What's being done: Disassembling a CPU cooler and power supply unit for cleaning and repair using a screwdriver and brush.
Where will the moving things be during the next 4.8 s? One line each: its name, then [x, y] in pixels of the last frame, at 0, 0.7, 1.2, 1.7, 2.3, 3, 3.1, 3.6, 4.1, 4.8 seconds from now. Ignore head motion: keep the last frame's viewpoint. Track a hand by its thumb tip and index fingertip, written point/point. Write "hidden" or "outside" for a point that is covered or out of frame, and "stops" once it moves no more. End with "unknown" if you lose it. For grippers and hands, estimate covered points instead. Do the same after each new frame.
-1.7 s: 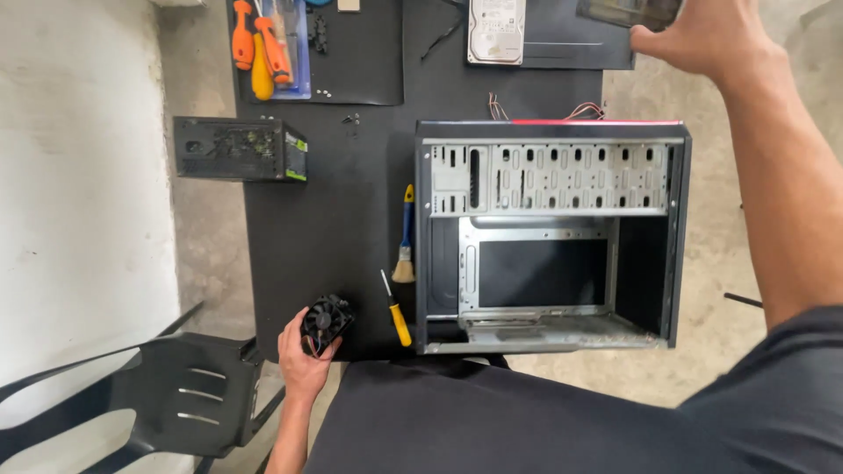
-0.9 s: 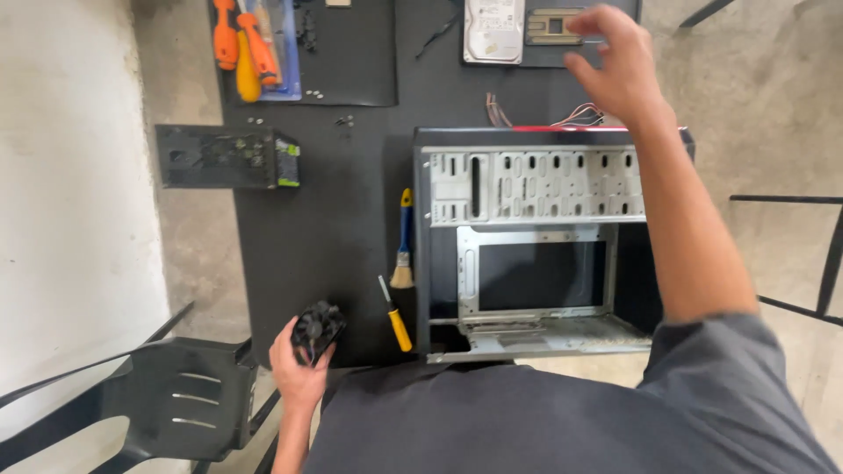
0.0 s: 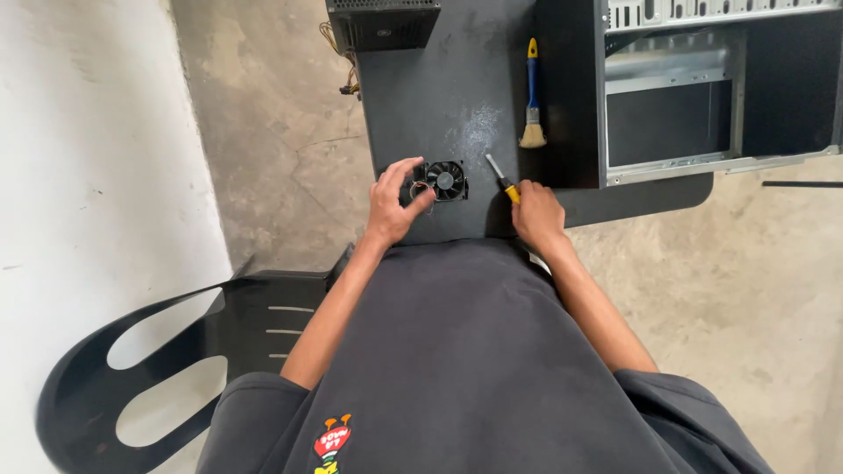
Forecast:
yellow-handled screwdriver: [506, 184] [449, 149] [443, 152] [441, 150] hidden hidden hidden hidden [456, 212] [456, 162]
right hand: [514, 206]/[521, 195] [450, 149]/[472, 150] [443, 145]/[462, 145] [438, 142]/[459, 139] [437, 162]/[448, 160] [444, 149]/[455, 166] [450, 148]/[457, 164] [436, 140]/[441, 150] [434, 232]/[455, 213] [459, 166]/[458, 161]

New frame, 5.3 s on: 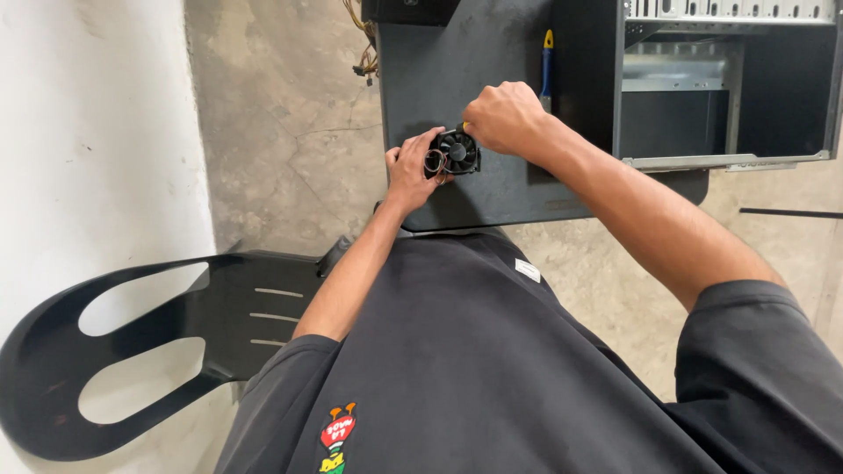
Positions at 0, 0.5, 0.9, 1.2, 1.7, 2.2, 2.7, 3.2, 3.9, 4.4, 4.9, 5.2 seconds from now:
yellow-handled screwdriver: [466, 126] hidden hidden hidden hidden hidden [464, 111] [495, 117] [487, 119] stops
right hand: [474, 120]/[494, 132] [444, 120]/[446, 133] [464, 117]/[458, 131] [450, 116]/[446, 115] [448, 120]/[451, 114] [436, 113]/[468, 125] [475, 105]/[487, 109] [505, 108]/[529, 115] [466, 125]/[506, 126] [500, 110]/[482, 109] [480, 112]/[515, 124] [481, 113]/[504, 118]

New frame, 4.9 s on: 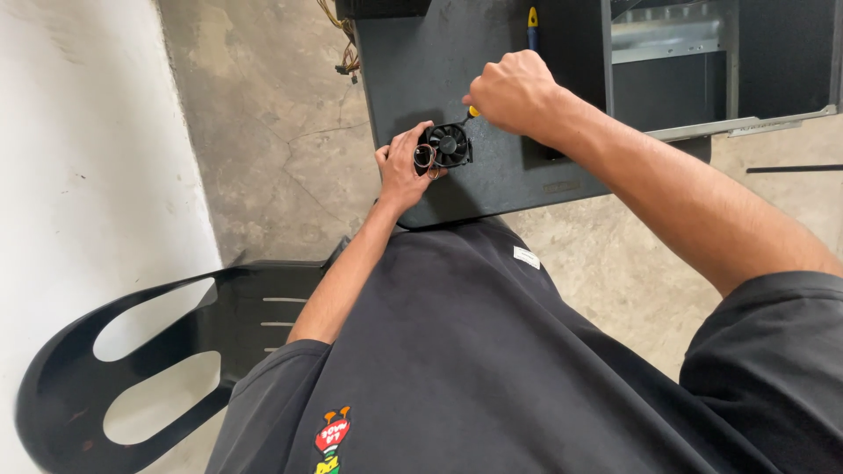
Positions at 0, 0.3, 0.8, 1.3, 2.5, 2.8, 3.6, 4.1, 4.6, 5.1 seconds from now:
black cooling fan: [448, 145] [449, 145] [449, 144] [447, 144] [436, 144] [436, 144] [422, 150] [418, 164] [418, 157] [423, 159]
yellow-handled screwdriver: [473, 111] [472, 112] [471, 110] [469, 108] [445, 156] [446, 159] hidden hidden hidden hidden
right hand: [465, 100]/[503, 109] [467, 101]/[490, 104] [448, 114]/[487, 102] [482, 102]/[457, 98] [445, 151]/[458, 146] [447, 145]/[462, 147] [438, 168]/[450, 167] [431, 170]/[438, 159] [432, 163]/[441, 167] [445, 151]/[457, 155]

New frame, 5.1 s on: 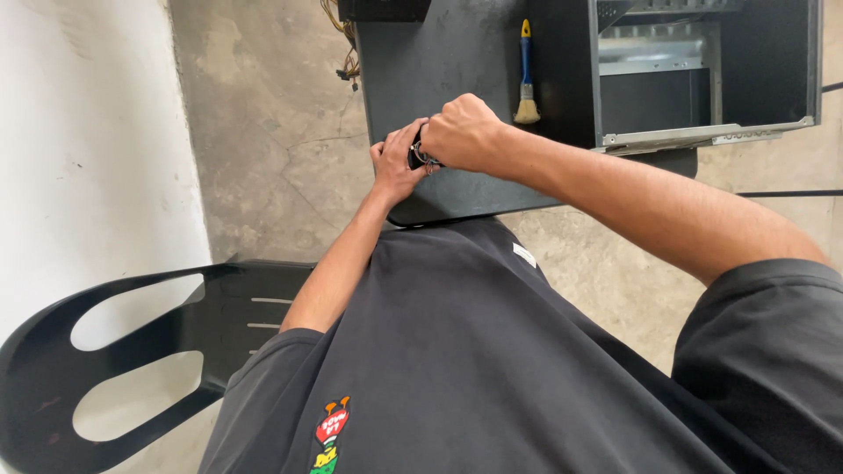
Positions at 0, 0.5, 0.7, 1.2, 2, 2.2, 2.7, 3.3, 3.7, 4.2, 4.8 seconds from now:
black cooling fan: [419, 154] [429, 152] [434, 154] [421, 156] [421, 156] [444, 143] stops
yellow-handled screwdriver: hidden hidden [434, 150] [443, 144] [458, 134] [462, 131] [485, 142] [484, 151] [481, 152] [479, 154] [476, 156]
right hand: [440, 145]/[451, 149] [416, 159]/[448, 135] [422, 139]/[425, 129] [432, 153]/[425, 132] [435, 158]/[431, 136] [474, 130]/[482, 134] [483, 140]/[516, 145] [485, 151]/[505, 149] [472, 150]/[479, 151] [461, 150]/[471, 147] [485, 151]/[501, 149]

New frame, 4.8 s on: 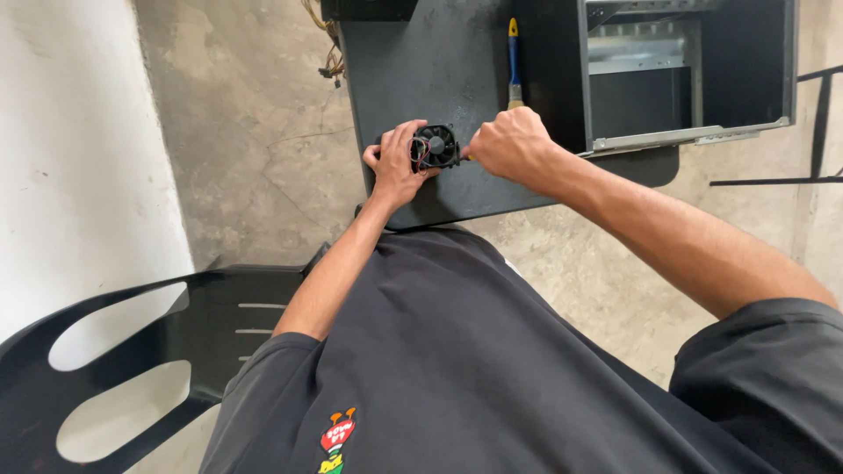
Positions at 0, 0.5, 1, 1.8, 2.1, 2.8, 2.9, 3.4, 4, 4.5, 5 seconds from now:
black cooling fan: [436, 145] [438, 146] [438, 147] [439, 149] [439, 150] [437, 147] [436, 148] [433, 151] [434, 135] [402, 109] [450, 73]
yellow-handled screwdriver: [468, 157] hidden hidden [464, 160] [466, 155] [487, 135] [501, 121] [488, 132] [521, 105] [555, 76] [555, 76]
blue and yellow paintbrush: [514, 70] [514, 70] [514, 70] [514, 70] [514, 70] [514, 70] [514, 70] [514, 70] [514, 70] [496, 64] [526, 32]
left hand: [439, 176]/[424, 123] [441, 174]/[425, 123] [443, 174]/[425, 124] [441, 178]/[426, 127] [441, 177]/[425, 126] [442, 176]/[421, 128] [442, 175]/[421, 126] [445, 172]/[418, 137] [453, 154]/[415, 117] [423, 134]/[371, 89] [470, 105]/[435, 37]
right hand: [478, 151]/[493, 150] [466, 143]/[475, 140] [465, 149]/[471, 143] [471, 152]/[481, 149] [469, 151]/[474, 137] [502, 139]/[493, 132] [519, 127]/[511, 114] [485, 175]/[493, 160] [442, 179]/[443, 131] [497, 89]/[496, 44] [493, 64]/[488, 60]

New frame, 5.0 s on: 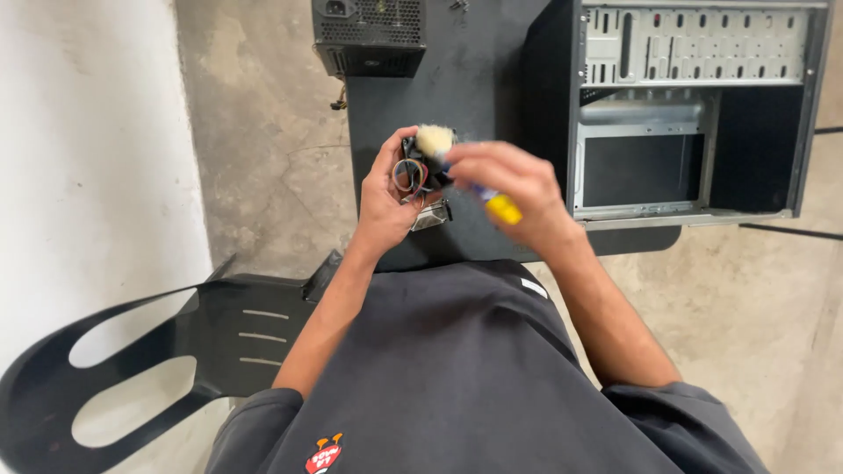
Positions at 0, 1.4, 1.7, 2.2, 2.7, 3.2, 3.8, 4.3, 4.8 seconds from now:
black cooling fan: [427, 165] [475, 180] [478, 191] [490, 157] [500, 150] [496, 149] [497, 157] stops
blue and yellow paintbrush: [472, 178] [634, 121] [595, 107] [579, 113] [555, 145] [567, 147] [562, 179] [573, 167] [667, 160]
left hand: [444, 194]/[414, 132] [475, 221]/[470, 140] [463, 223]/[477, 157] [499, 204]/[480, 110] [509, 197]/[489, 107] [505, 194]/[483, 110] [503, 196]/[483, 117] [509, 201]/[490, 123] [507, 202]/[492, 126]
right hand: [451, 185]/[447, 181] [613, 117]/[613, 104] [576, 101]/[574, 104] [568, 105]/[560, 105] [564, 136]/[553, 137] [574, 138]/[563, 141] [520, 183]/[519, 186] [534, 167]/[532, 171] [640, 144]/[619, 163]

